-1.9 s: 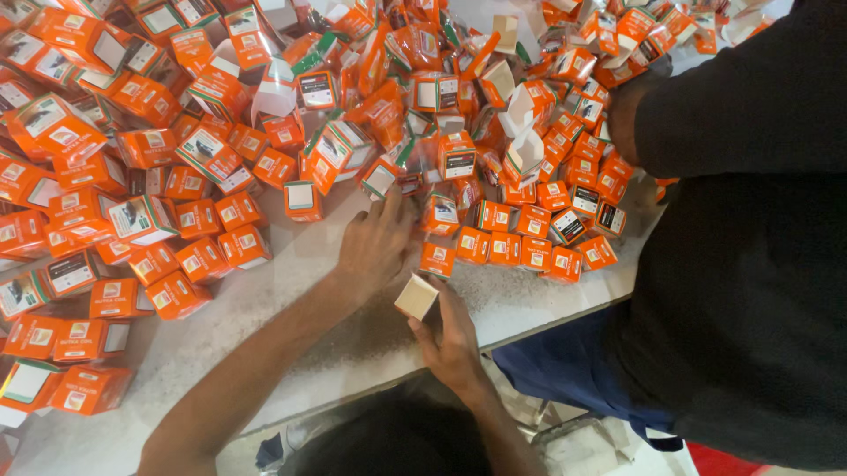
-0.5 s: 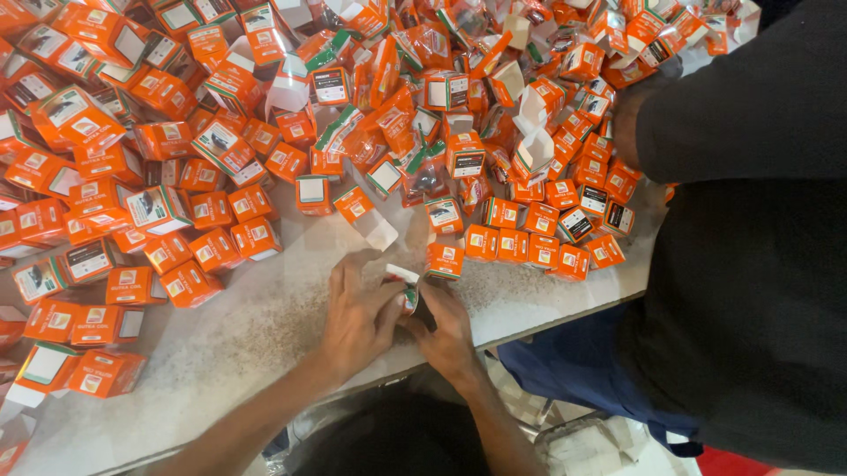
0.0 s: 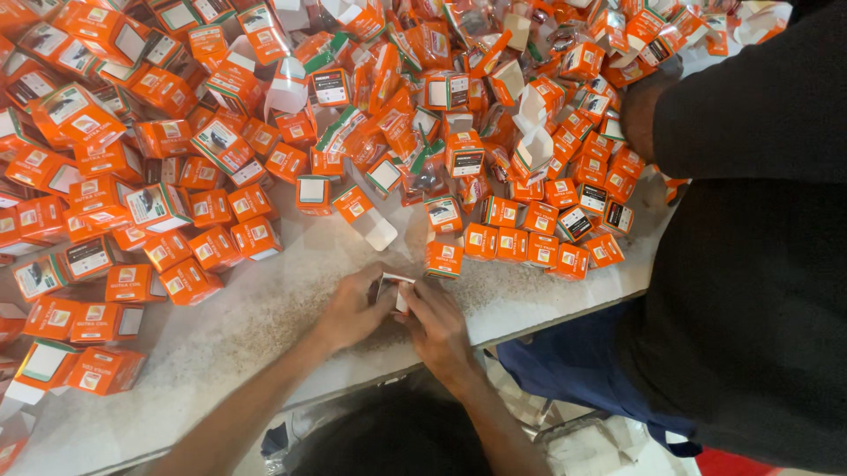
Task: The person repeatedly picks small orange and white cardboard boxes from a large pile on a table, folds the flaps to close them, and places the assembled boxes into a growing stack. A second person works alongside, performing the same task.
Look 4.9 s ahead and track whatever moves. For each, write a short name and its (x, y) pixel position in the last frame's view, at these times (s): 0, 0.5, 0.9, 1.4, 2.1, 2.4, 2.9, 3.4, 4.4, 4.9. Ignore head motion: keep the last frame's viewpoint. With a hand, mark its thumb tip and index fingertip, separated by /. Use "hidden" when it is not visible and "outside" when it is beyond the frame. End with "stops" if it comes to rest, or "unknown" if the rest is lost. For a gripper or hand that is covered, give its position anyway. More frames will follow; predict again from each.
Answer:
orange and white carton: (397, 292) (403, 297) (406, 300) (378, 286) (189, 156) stops
orange and white carton: (361, 214) (361, 214) (361, 214) (361, 214) (414, 295) (408, 293) (400, 293) (406, 293) (396, 294) (391, 293)
orange and white carton: (385, 173) (385, 173) (385, 173) (385, 173) (385, 173) (385, 173) (333, 199) (316, 244) stops
clear and orange plastic packet: (425, 175) (425, 175) (425, 175) (425, 175) (425, 175) (425, 177) (408, 207) (407, 298) (396, 298) hidden
left hand: (398, 298)/(403, 281) (386, 305)/(403, 283) (392, 317)/(397, 303) (357, 312)/(371, 290) (411, 319)/(401, 271) (402, 222)/(427, 172) (392, 226)/(396, 199) (385, 335)/(390, 322) (388, 299)/(375, 262) (389, 301)/(398, 277)
right hand: (402, 318)/(405, 286) (402, 315)/(407, 290) (400, 318)/(424, 287) (392, 324)/(425, 275) (392, 323)/(428, 264) (395, 314)/(419, 271) (397, 314)/(414, 276) (406, 309)/(411, 276) (395, 319)/(409, 279) (400, 318)/(401, 289)

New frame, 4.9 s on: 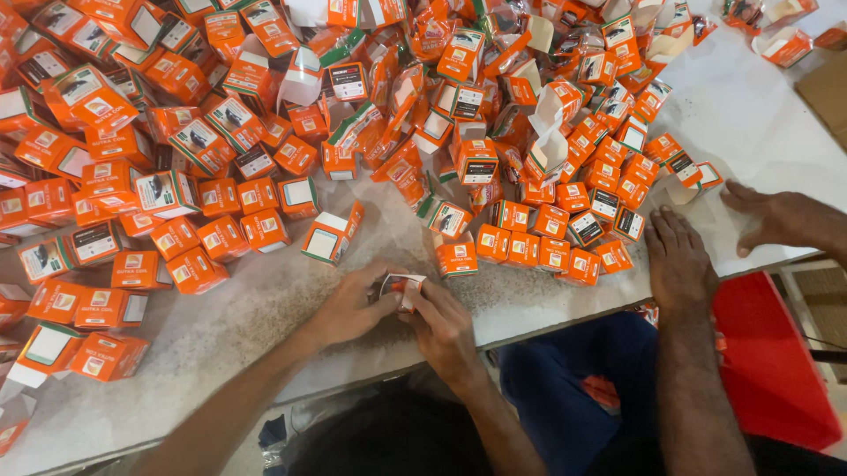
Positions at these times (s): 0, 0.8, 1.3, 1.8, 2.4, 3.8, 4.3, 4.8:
orange and white carton: (402, 291) (414, 300) (410, 298) (189, 152) (189, 152) hidden hidden hidden
orange and white carton: (324, 238) (324, 238) (324, 238) (330, 236) (421, 299) (416, 281) (407, 283) (406, 289)
clear and orange plastic packet: (402, 171) (402, 171) (402, 171) (402, 171) (405, 164) (413, 291) (403, 283) hidden
left hand: (396, 299)/(407, 275) (394, 322)/(409, 300) (377, 331)/(397, 313) (349, 263)/(312, 222) (398, 221)/(428, 188) (420, 292)/(420, 278) (411, 285)/(406, 275) (409, 285)/(411, 282)
right hand: (407, 316)/(409, 287) (415, 314)/(430, 295) (407, 314)/(429, 297) (393, 321)/(412, 283) (410, 324)/(436, 279) (412, 315)/(443, 270) (413, 314)/(419, 281) (415, 307)/(420, 289)

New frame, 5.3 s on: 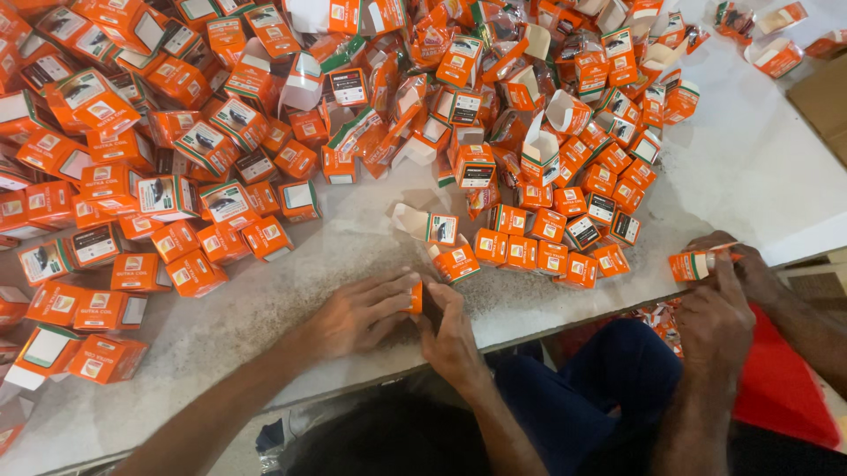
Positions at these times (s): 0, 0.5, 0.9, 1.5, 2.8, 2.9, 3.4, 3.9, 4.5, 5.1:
orange and white carton: (416, 296) (414, 298) (251, 167) stops
orange and white carton: (455, 260) (455, 260) (447, 261) (437, 294) (417, 297) (416, 296) (408, 294) (408, 295) (409, 300) (416, 306)
clear and orange plastic packet: (355, 134) (355, 134) (355, 134) (355, 131) (411, 311) (408, 304) (407, 301) hidden hidden hidden
left hand: (397, 317)/(408, 297) (382, 336)/(399, 312) (384, 272)/(406, 245) (377, 183)/(381, 146) (402, 317)/(414, 295) (416, 326)/(418, 295) (403, 302)/(385, 253) (405, 297)/(406, 290) (394, 314)/(416, 294) (391, 339)/(392, 324)
right hand: (416, 315)/(437, 288) (411, 313)/(429, 281) (434, 277)/(466, 252) (423, 308)/(451, 279) (423, 320)/(423, 287) (416, 323)/(419, 287) (399, 321)/(416, 287) (411, 320)/(415, 289) (412, 318)/(419, 296) (413, 319)/(433, 301)

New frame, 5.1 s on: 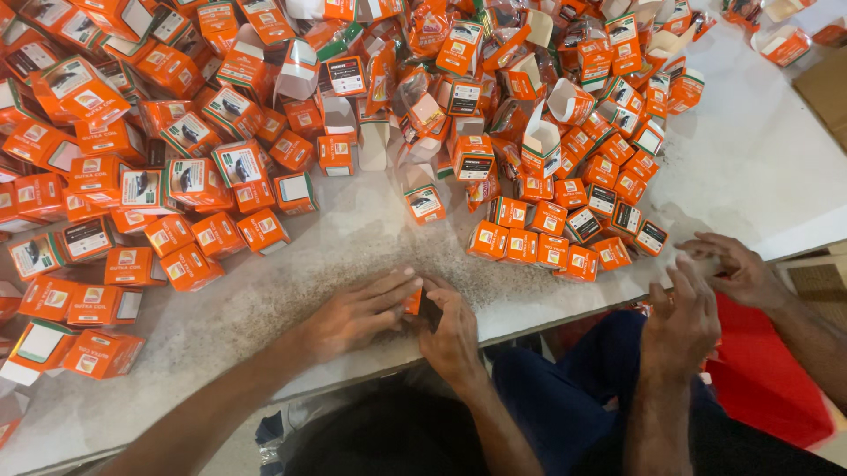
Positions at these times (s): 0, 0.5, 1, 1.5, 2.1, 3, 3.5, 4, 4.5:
orange and white carton: (414, 300) (176, 121) (139, 80) stops
orange and white carton: (423, 202) (423, 202) (446, 276) (432, 286) (419, 287) (414, 285) (413, 285) (414, 289) (420, 292)
clear and orange plastic packet: (480, 190) (480, 190) (480, 190) (488, 188) (409, 322) (412, 289) (410, 285) hidden hidden
left hand: (389, 333)/(390, 319) (390, 242)/(386, 203) (402, 296)/(432, 268) (469, 196)/(477, 179) (396, 323)/(384, 319) (417, 292)/(400, 251) (407, 296)/(414, 273) (410, 284)/(416, 272) (408, 313)/(414, 298)
right hand: (411, 313)/(432, 295) (403, 311)/(429, 275) (438, 294)/(451, 260) (421, 300)/(439, 267) (414, 311)/(429, 271) (411, 312)/(427, 277) (413, 310)/(417, 279) (409, 307)/(418, 289) (416, 310)/(439, 279)

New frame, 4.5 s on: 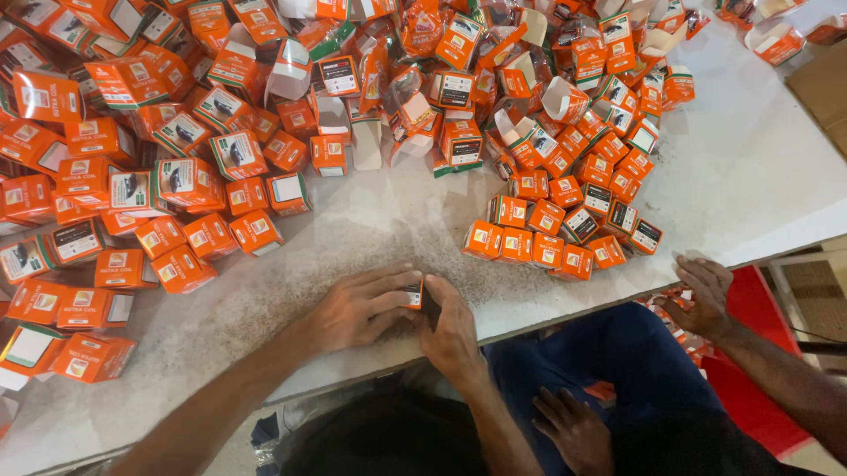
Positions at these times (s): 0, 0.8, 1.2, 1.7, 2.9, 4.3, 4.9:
orange and white carton: (414, 292) (417, 300) (414, 300) (413, 300) (131, 145) stops
orange and white carton: (328, 153) (328, 153) (328, 153) (328, 153) hidden (414, 292) (413, 287)
clear and orange plastic packet: hidden hidden hidden hidden hidden (391, 117) (411, 295)
left hand: (403, 314)/(409, 298) (389, 319)/(398, 301) (381, 330)/(385, 312) (399, 325)/(417, 305) (356, 107)/(336, 53) (374, 156)/(387, 135) (406, 309)/(417, 287)
right hand: (411, 311)/(434, 280) (411, 310)/(427, 276) (411, 310)/(413, 297) (413, 312)/(426, 281) (397, 315)/(419, 276) (400, 311)/(413, 275) (399, 316)/(414, 283)

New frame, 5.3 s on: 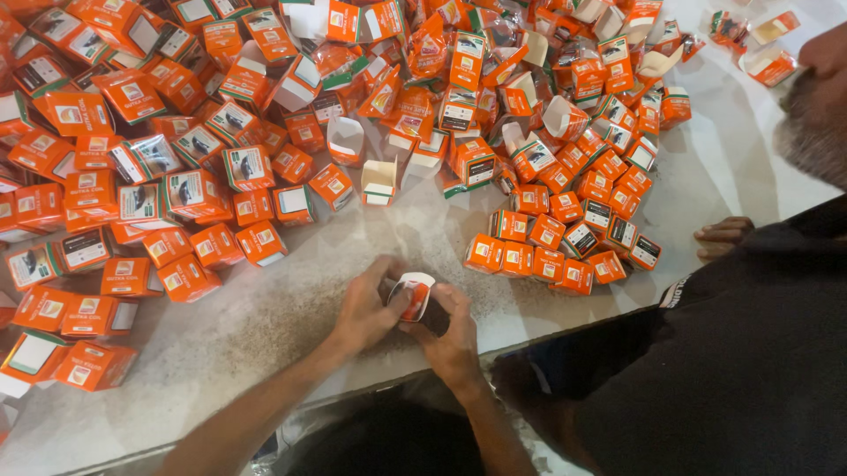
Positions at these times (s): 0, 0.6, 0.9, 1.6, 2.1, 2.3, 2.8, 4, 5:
orange and white carton: (413, 296) (409, 300) (406, 300) (404, 309) (419, 313) (412, 308) (173, 167) stops
orange and white carton: (379, 182) (379, 182) (379, 182) (379, 182) (379, 182) (379, 182) hidden (418, 295) (423, 294)
clear and orange plastic packet: hidden hidden hidden hidden hidden hidden hidden (368, 277) (422, 310)
left hand: (407, 293)/(400, 266) (404, 298)/(406, 292) (408, 292)/(418, 286) (398, 332)/(409, 302) (386, 332)/(403, 323) (382, 329)/(396, 311) (377, 207)/(388, 189) (373, 314)/(372, 276) (409, 321)/(418, 304)
right hand: (401, 321)/(438, 285) (403, 325)/(410, 297) (401, 321)/(410, 299) (413, 320)/(442, 292) (408, 326)/(442, 276) (403, 326)/(446, 272) (400, 326)/(441, 275) (417, 319)/(440, 282) (410, 326)/(431, 289)

